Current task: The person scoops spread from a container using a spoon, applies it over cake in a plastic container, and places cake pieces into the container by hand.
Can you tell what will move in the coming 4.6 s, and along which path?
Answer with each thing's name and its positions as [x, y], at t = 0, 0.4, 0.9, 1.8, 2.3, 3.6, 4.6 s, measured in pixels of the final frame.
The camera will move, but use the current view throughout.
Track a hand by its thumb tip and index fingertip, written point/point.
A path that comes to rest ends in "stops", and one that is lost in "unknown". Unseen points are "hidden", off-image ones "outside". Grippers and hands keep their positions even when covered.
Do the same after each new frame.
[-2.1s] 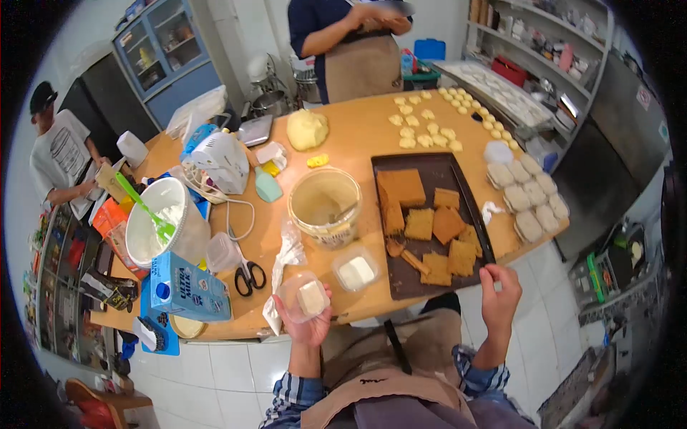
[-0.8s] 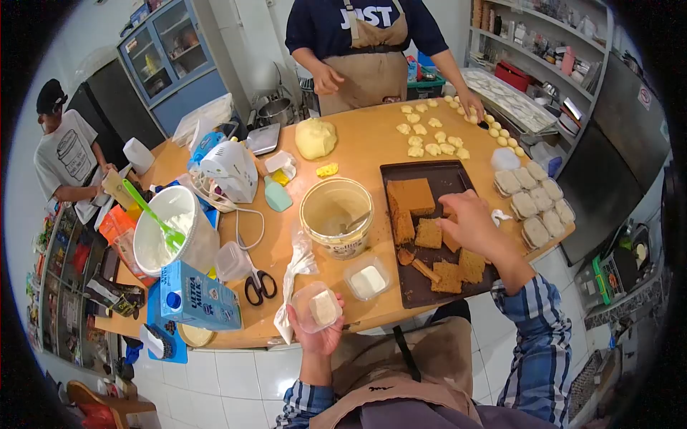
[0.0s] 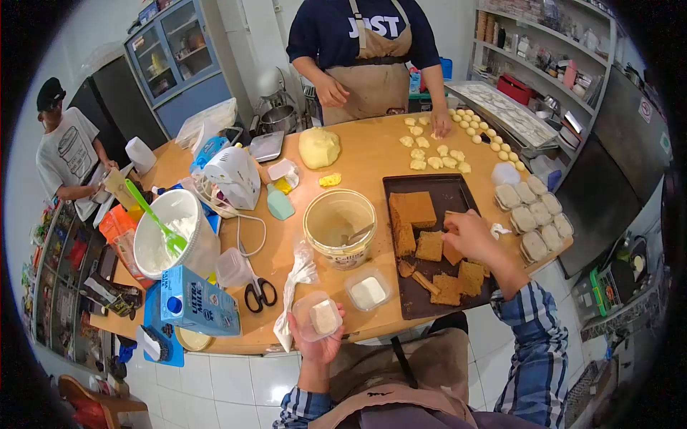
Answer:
square brown cake slice: [429, 246] [429, 246] [428, 246] [424, 252] [446, 245] [410, 273] [333, 313]
left hand: [283, 314]/[323, 296] [282, 314]/[324, 297] [282, 313]/[322, 297] [288, 312]/[323, 295] [294, 315]/[320, 302] [302, 310]/[315, 302] [305, 312]/[320, 305]
right hand: [446, 238]/[449, 228] [430, 244]/[437, 234] [428, 245]/[436, 236] [428, 253]/[433, 240] [452, 235]/[453, 226] [419, 264]/[413, 249] [329, 311]/[329, 297]

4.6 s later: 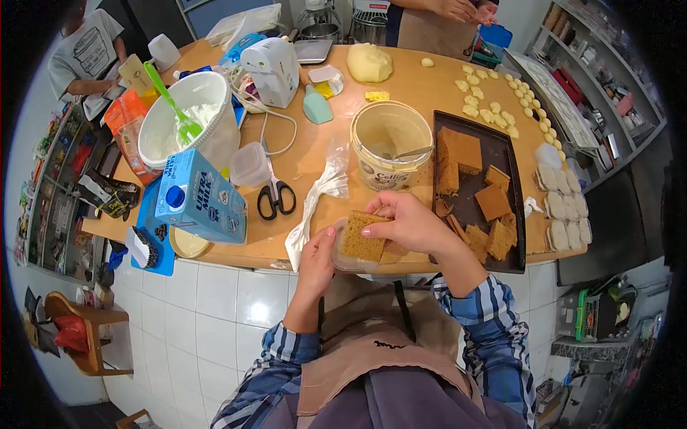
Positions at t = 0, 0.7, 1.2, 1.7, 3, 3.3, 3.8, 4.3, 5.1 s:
square brown cake slice: [365, 236] [356, 247] [465, 201] stops
square brown cake slice: [500, 240] [500, 240] [500, 240] [500, 240] [499, 246] [506, 250] [517, 241] [492, 229] [359, 246]
right hand: [363, 232]/[364, 217] [357, 244]/[357, 227] [477, 199]/[480, 186] [493, 201]/[498, 188] [506, 240]/[500, 231] [518, 252]/[512, 241] [522, 249]/[523, 239] [504, 228]/[503, 212] [363, 244]/[364, 227]

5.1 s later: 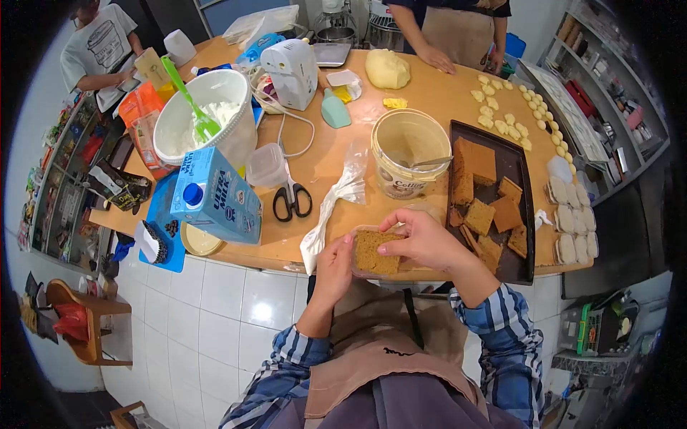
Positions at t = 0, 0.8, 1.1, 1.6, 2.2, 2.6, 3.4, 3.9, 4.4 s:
right hand: [380, 251]/[381, 234] [377, 249]/[379, 236] [373, 250]/[377, 238] [370, 249]/[376, 238] [379, 245]/[371, 229] [392, 245]/[375, 223] [393, 249]/[390, 225] [395, 262]/[393, 228] [393, 259]/[388, 228]

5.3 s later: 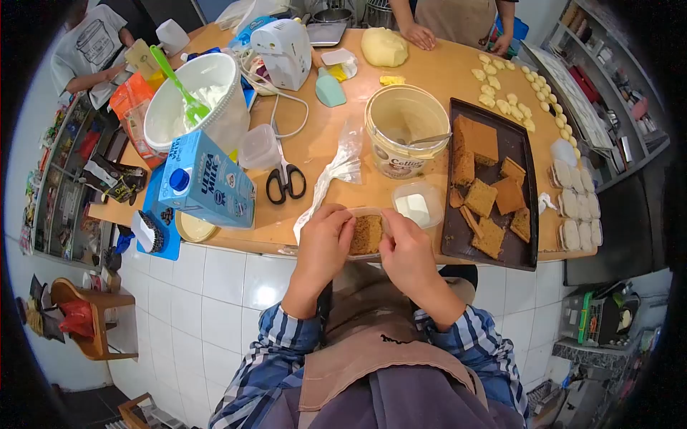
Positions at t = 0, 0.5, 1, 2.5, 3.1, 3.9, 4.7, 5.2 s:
small clear plastic container: [365, 233] [390, 247] [407, 297] [426, 294] [418, 278] [418, 286] [413, 289] [414, 291]
square brown cake slice: [366, 235] [390, 248] [409, 294] [424, 292] [414, 277] [415, 283] stops
left hand: [352, 222]/[350, 216] [387, 285]/[342, 210] [416, 322]/[407, 260] [423, 344]/[426, 257] [387, 259]/[422, 253] [387, 269]/[419, 260] [392, 270]/[423, 262] [382, 245]/[436, 261]
right hand: [389, 236]/[388, 210] [423, 255]/[428, 229] [435, 291]/[441, 275] [446, 272]/[448, 264] [453, 290]/[454, 264] [440, 288]/[436, 261] [423, 293]/[421, 263] [451, 277]/[457, 258]

